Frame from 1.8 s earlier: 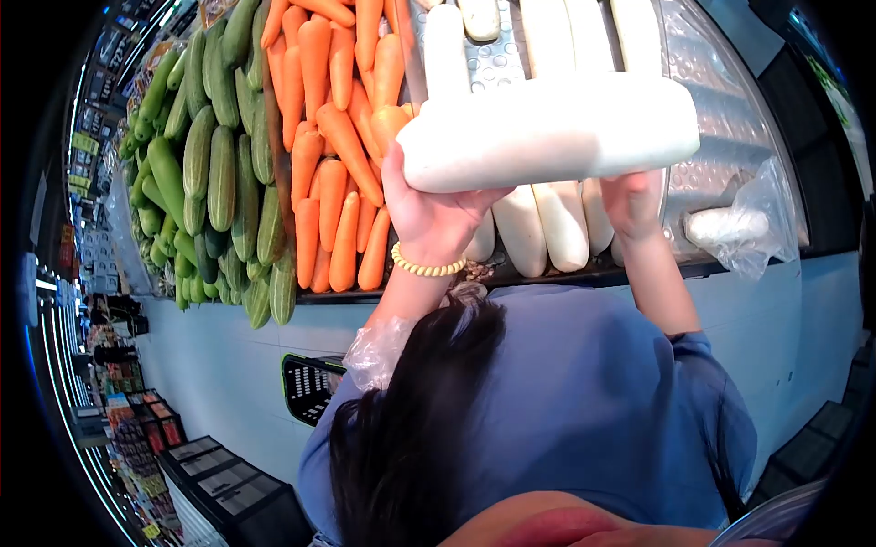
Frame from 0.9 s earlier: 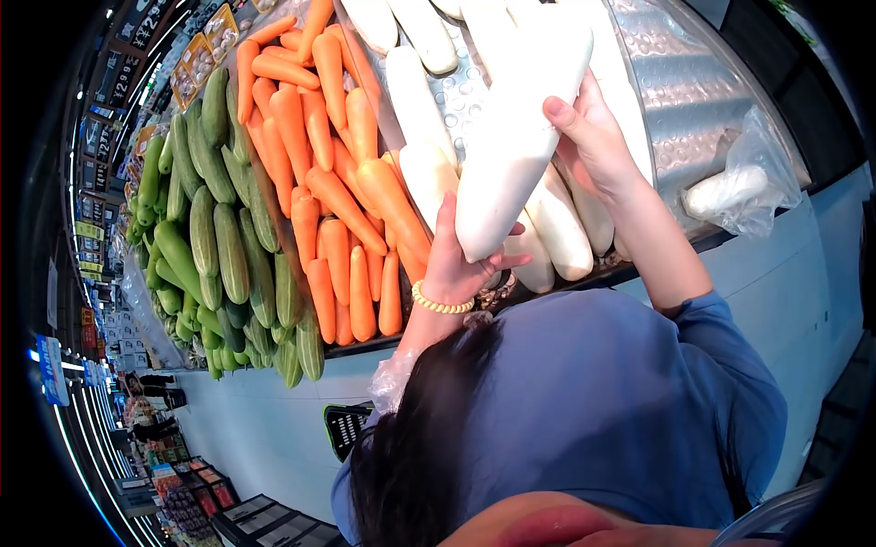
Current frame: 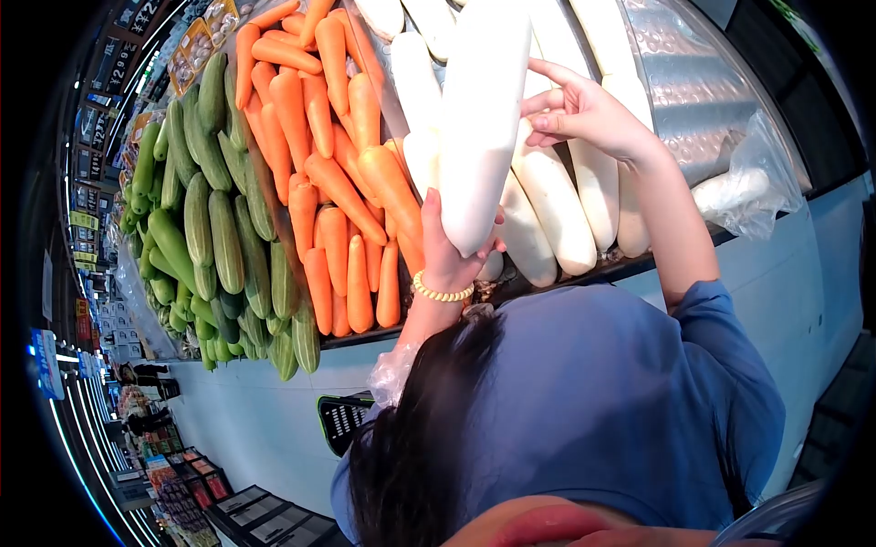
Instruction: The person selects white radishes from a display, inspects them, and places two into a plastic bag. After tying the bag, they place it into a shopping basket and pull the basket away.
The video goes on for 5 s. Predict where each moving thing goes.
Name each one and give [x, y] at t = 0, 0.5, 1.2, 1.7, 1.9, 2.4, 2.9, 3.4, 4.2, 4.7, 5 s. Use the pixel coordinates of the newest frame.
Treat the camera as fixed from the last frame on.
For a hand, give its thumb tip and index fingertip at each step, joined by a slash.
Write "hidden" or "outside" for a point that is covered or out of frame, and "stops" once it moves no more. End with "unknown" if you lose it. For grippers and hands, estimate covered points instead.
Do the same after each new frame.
white radish: [485, 120] [470, 123] [673, 140] [830, 177] [839, 172] [800, 152] [784, 132] [789, 129] [789, 156] [756, 148] [737, 144]
clear plastic bag with white radishes: [742, 185] [742, 185] [742, 185] [742, 185] [742, 185] [759, 188] [770, 171] [784, 180] [769, 163] [746, 139] [736, 156]
left hand: [419, 188]/[490, 182] [416, 187]/[507, 196] [619, 265]/[652, 224] [763, 174]/[767, 148] [769, 146]/[781, 127] [774, 131]/[778, 138] [784, 117]/[792, 122] [798, 123]/[799, 134] [788, 73]/[798, 90] [750, 35]/[743, 31] [743, 39]/[726, 28]
right hand: [533, 118]/[516, 71] [545, 104]/[554, 74] [711, 133]/[641, 88] [854, 198]/[829, 141] unknown

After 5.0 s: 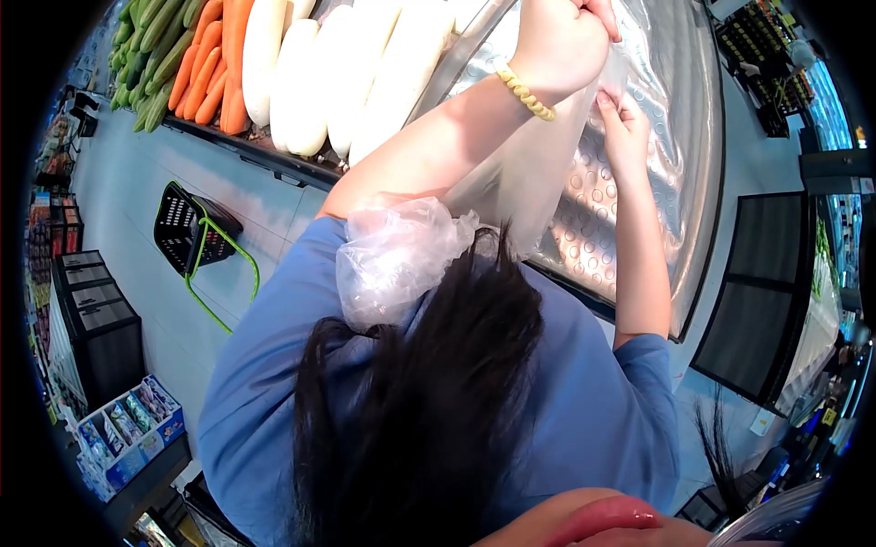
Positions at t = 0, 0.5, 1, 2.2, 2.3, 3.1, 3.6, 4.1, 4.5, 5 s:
white radish: [537, 144] [526, 134] [490, 119] hidden hidden hidden hidden hidden hidden hidden
white radish: [264, 57] [264, 57] [264, 57] [254, 35] [256, 33] [234, 56] [250, 65] [212, 71] [161, 81] [183, 58]
clear plastic bag with white radishes: [537, 164] [546, 174] [531, 156] [483, 119] [474, 113] [300, 67] stops
left hand: [613, 3]/outside [544, 148]/[517, 94] [514, 122]/[484, 100] [261, 58]/[236, 35] [264, 60]/[239, 35] [216, 56]/[215, 44] [220, 90]/[216, 75] [223, 86]/[213, 57] [124, 91]/[152, 43] [171, 43]/[195, 31]
right hand: [598, 98]/[590, 88] [602, 93]/[596, 88] [611, 139]/[626, 124] [553, 56]/[583, 63] [536, 77]/[574, 82] [250, 57]/[263, 22] [255, 24]/outside [181, 57]/[181, 31] [202, 50]/[192, 83] [185, 98]/[205, 49]

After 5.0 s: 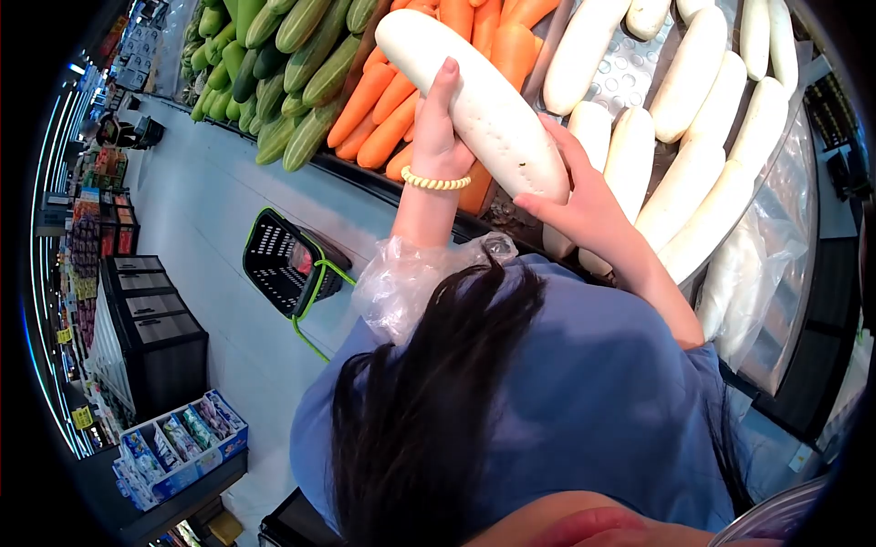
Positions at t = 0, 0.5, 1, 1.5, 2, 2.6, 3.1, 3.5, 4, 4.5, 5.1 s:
white radish: [476, 107] [469, 105] [477, 96] [476, 99] [482, 113] [489, 115] [490, 115] [492, 114] [546, 135] [560, 130] [558, 125]
long white radish: [583, 52] [583, 52] [583, 52] [583, 52] [583, 52] [583, 52] [583, 52] [583, 52] [583, 52] [591, 30] outside
left hand: [445, 65]/[468, 59] [437, 68]/[472, 56] [486, 76]/[472, 55] [504, 93]/[485, 67] [518, 123]/[498, 86] [526, 125]/[507, 87] [528, 124]/[508, 88] [534, 126]/[503, 85] [577, 160]/[542, 105] [576, 156]/[543, 97] [571, 153]/[544, 94]
right hand: [522, 196]/[541, 119] [540, 204]/[544, 122] [528, 181]/[542, 118] [527, 161]/[538, 112] [534, 185]/[547, 150] [548, 177]/[552, 170] [541, 177]/[548, 170] [563, 184]/[564, 174] [612, 113]/[621, 111] [565, 35]/[594, 45] outside

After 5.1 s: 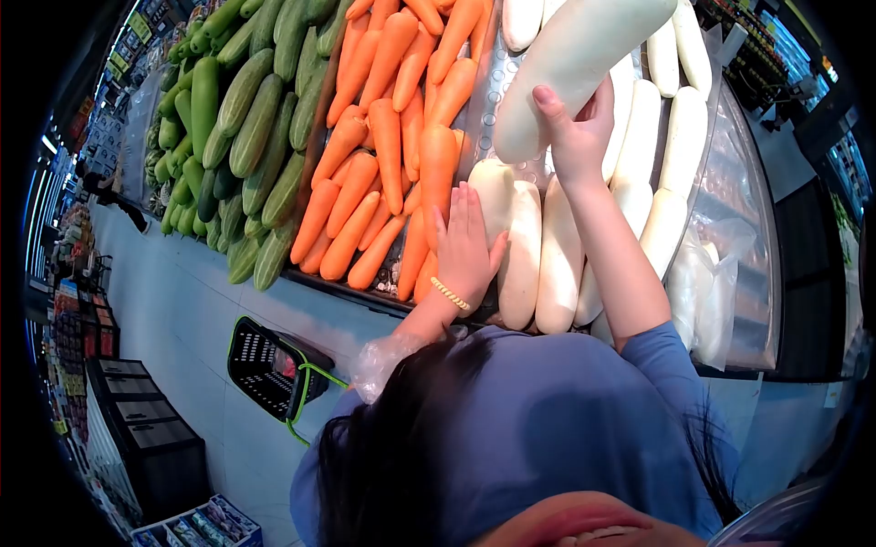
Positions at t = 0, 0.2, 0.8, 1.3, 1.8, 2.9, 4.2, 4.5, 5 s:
white radish: [490, 212] [475, 271] stops
long white radish: [575, 62] [542, 99] [384, 281] [547, 276] [772, 308] [770, 253] hidden hidden hidden
clear plastic bag with white radishes: [708, 290] [708, 290] [708, 290] [708, 290] [708, 290] [712, 299] [742, 323] [732, 365] [532, 506]
left hand: [505, 236]/[469, 191] [509, 232]/[462, 156] [342, 206]/[418, 148] [480, 288]/[498, 163] [722, 304]/[709, 220] [748, 233]/[740, 232] [768, 326]/[784, 304] [736, 397]/[736, 364] outside
right hand: [537, 90]/[567, 55] [500, 140]/[564, 74] [597, 267]/[664, 168] [571, 330]/[556, 252] [710, 303]/[734, 265] [764, 263]/[768, 262] [800, 313]/[783, 301] [794, 379]/[771, 363] outside/[564, 532]

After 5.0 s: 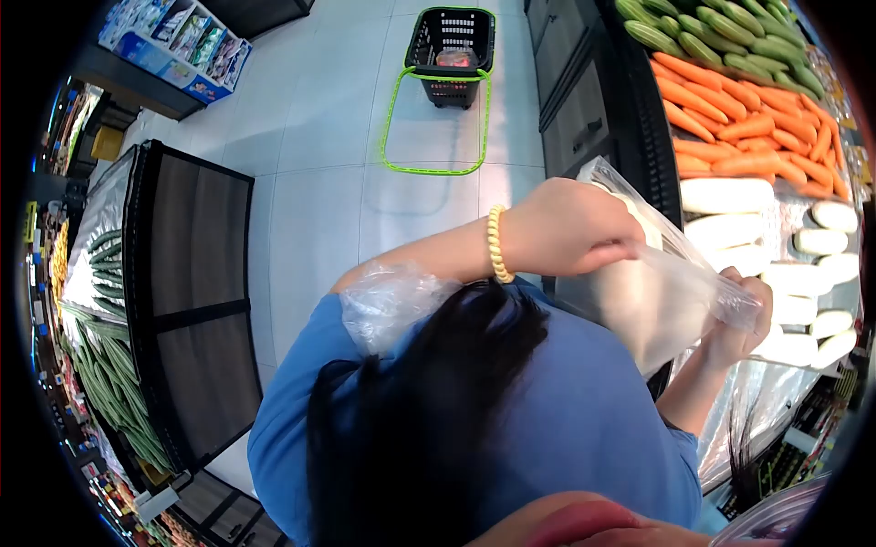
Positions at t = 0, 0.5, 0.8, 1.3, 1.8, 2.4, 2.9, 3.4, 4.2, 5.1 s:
clear plastic bag with white radishes: [650, 280] [515, 77] [495, 25] [477, 16] [455, 44] [445, 68] [457, 72] [455, 71] stops
left hand: [628, 255]/[633, 244] [421, 115]/[413, 114] [438, 113]/[430, 120] [457, 111]/[454, 120] [484, 124]/[482, 132] [494, 116]/[494, 121] [468, 78]/[466, 82] [470, 68]/[467, 75] [464, 100]/[457, 110] [438, 61]/[452, 65]
right hand: [753, 303]/[733, 292] outside/[526, 8] outside outside [442, 6]/[444, 10] [443, 47]/[441, 48] [470, 65]/[469, 67] [452, 50]/[453, 53] [442, 33]/[443, 39] [446, 56]/[448, 59]

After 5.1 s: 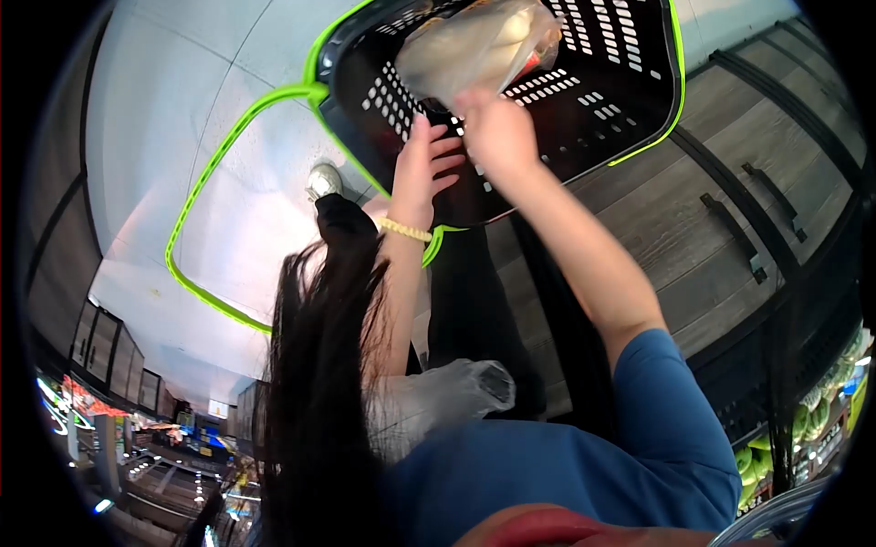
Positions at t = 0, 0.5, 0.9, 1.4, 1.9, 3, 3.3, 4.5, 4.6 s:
clear plastic bag with white radishes: [476, 52] [455, 105] [463, 96] [472, 56] [490, 27] stops
black shopping basket with green handle: [500, 89] [500, 89] [500, 89] [500, 89] [500, 89] [407, 139] [239, 457] outside hidden
clear bag of red groceries: [537, 57] [537, 57] [497, 48] [529, 96] [546, 88] [548, 62] stops
left hand: [418, 115]/[449, 134] [452, 143]/[461, 138] [433, 129]/[444, 117] [447, 72]/[445, 72] [511, 84]/[495, 69] [321, 363]/[311, 356] [274, 454]/[275, 444] outside unknown
right hand: [466, 104]/[465, 107] [547, 80]/[548, 79] [520, 63]/[530, 65] [553, 155]/[555, 158] [562, 142]/[573, 155] [260, 293]/[248, 272] [180, 425]/[186, 396] outside outside

